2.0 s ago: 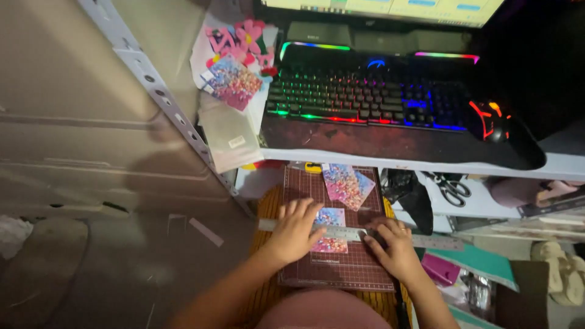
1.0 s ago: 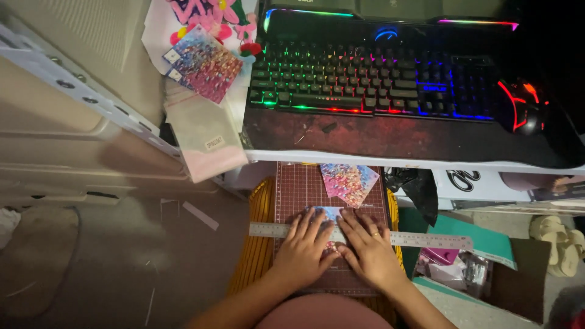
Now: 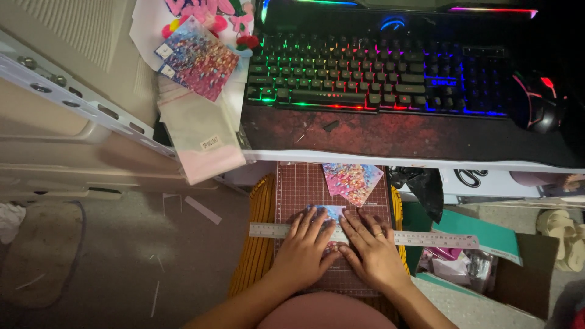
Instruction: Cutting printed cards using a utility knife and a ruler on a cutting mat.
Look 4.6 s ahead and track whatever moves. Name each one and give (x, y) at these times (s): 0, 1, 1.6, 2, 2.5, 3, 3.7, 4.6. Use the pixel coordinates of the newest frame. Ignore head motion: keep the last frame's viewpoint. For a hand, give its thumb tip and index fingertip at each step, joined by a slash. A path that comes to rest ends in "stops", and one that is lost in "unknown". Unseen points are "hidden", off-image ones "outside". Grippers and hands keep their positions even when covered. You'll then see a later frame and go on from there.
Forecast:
left hand: (341, 253)/(335, 223) (342, 254)/(336, 232) (341, 254)/(336, 242) (340, 255)/(337, 240) (341, 254)/(338, 238) stops
right hand: (341, 248)/(341, 219) (348, 242)/(348, 228) (350, 237)/(347, 223) (349, 236)/(349, 224) (347, 236)/(353, 219) (349, 236)/(345, 216) (350, 237)/(345, 216) (356, 236)/(344, 225)

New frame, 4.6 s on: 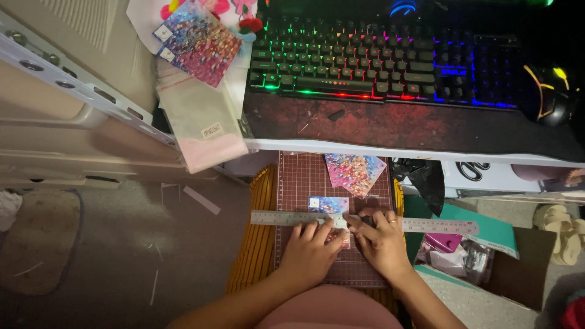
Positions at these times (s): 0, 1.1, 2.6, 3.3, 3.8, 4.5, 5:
blue and pink printed card: (361, 175) (361, 175) (361, 175) (361, 175) (361, 175) (354, 181) (347, 184)
right hand: (359, 228)/(347, 217) (356, 227)/(346, 217) (376, 211)/(401, 211) (376, 209)/(401, 215) (375, 210)/(399, 215) (344, 155)/(344, 132) (334, 172)/(330, 161)

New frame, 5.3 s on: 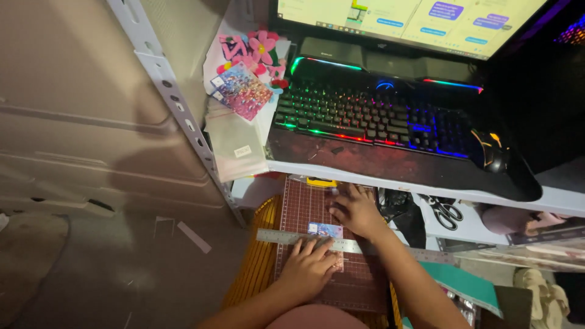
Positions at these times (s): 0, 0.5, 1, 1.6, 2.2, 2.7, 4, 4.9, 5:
yellow utility knife: (319, 183) (313, 182) (333, 208) (340, 225) (341, 225) (342, 225) (368, 232) (370, 236) (371, 236)
right hand: (331, 211)/(329, 201) (315, 188)/(315, 180) (330, 211)/(324, 204) (338, 229)/(335, 235) (338, 229)/(336, 234) (337, 229)/(339, 236) (362, 236)/(364, 244) (365, 240)/(359, 242) (367, 239)/(362, 242)

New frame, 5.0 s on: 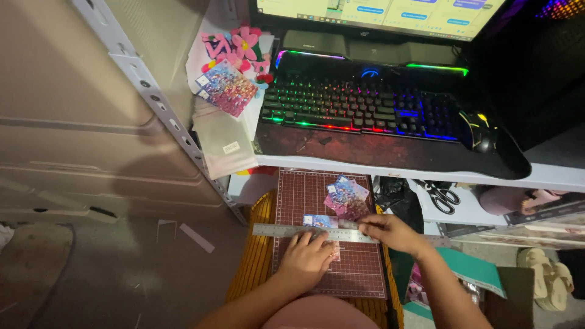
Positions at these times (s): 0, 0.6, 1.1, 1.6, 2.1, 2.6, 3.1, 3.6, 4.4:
steel ruler: (351, 235) (351, 238) (345, 240) (339, 243) (337, 253) (333, 252) (337, 253) (332, 253) (328, 264)
yellow utility knife: (364, 225) (355, 228) (346, 235) (348, 237) (350, 241) (352, 241) (360, 236) (381, 229) (389, 242)
blue and pink printed card: (321, 239) (321, 239) (312, 239) (307, 242) (280, 227) (254, 111) (232, 87) stops
blue and pink printed card: (347, 198) (347, 198) (347, 198) (347, 198) (347, 198) (347, 198) (347, 198) (346, 200) (321, 236)
left hand: (332, 256)/(334, 246) (314, 225)/(295, 189) (301, 217)/(284, 187) (302, 233)/(297, 203) (273, 217)/(269, 193) (230, 106)/(229, 91) (321, 178)/(319, 172) (347, 211)/(336, 183) (318, 233)/(329, 216)
right hand: (361, 228)/(356, 231) (344, 237)/(356, 226) (337, 249)/(345, 236) (338, 255)/(349, 244) (340, 258)/(340, 248) (340, 252)/(350, 251) (347, 245)/(357, 247) (372, 238)/(379, 233) (373, 257)/(379, 247)

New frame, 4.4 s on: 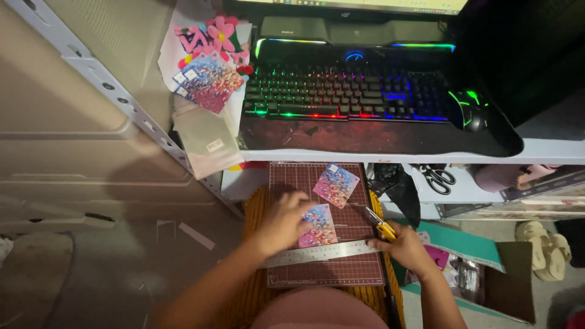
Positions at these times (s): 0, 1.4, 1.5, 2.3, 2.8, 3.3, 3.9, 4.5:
steel ruler: (324, 253) (319, 253) (319, 252) (320, 251) (320, 252) (322, 240) (323, 232) (320, 231)
yellow utility knife: (384, 228) (380, 226) (380, 226) (380, 225) (379, 225) (380, 221) (375, 214) (377, 214)
left hand: (311, 224)/(322, 206) (314, 235)/(322, 220) (314, 235)/(322, 220) (314, 234)/(322, 220) (315, 234)/(322, 220) (339, 246)/(325, 225) (332, 243)/(323, 224) (319, 247)/(328, 239)
right hand: (368, 243)/(375, 233) (366, 240)/(373, 232) (366, 240)/(374, 235) (367, 239)/(373, 232) (366, 240)/(375, 235) (365, 233)/(375, 223) (363, 228)/(379, 229) (362, 228)/(372, 223)

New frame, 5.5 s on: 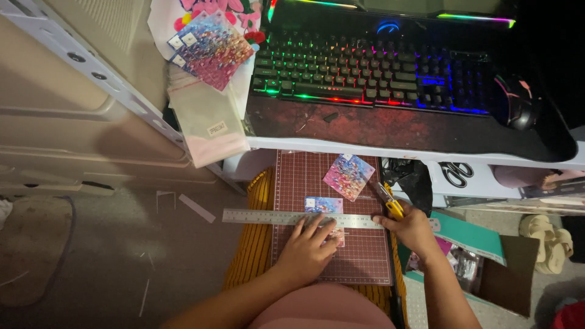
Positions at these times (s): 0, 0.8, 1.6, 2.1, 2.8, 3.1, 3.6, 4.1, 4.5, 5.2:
yellow utility knife: (392, 206) (392, 206) (392, 204) (343, 227) stops
right hand: (376, 218)/(389, 208) (376, 218)/(386, 214) (376, 217)/(389, 215) (336, 233)/(337, 226) (335, 235)/(333, 210) (336, 234)/(334, 206) stops

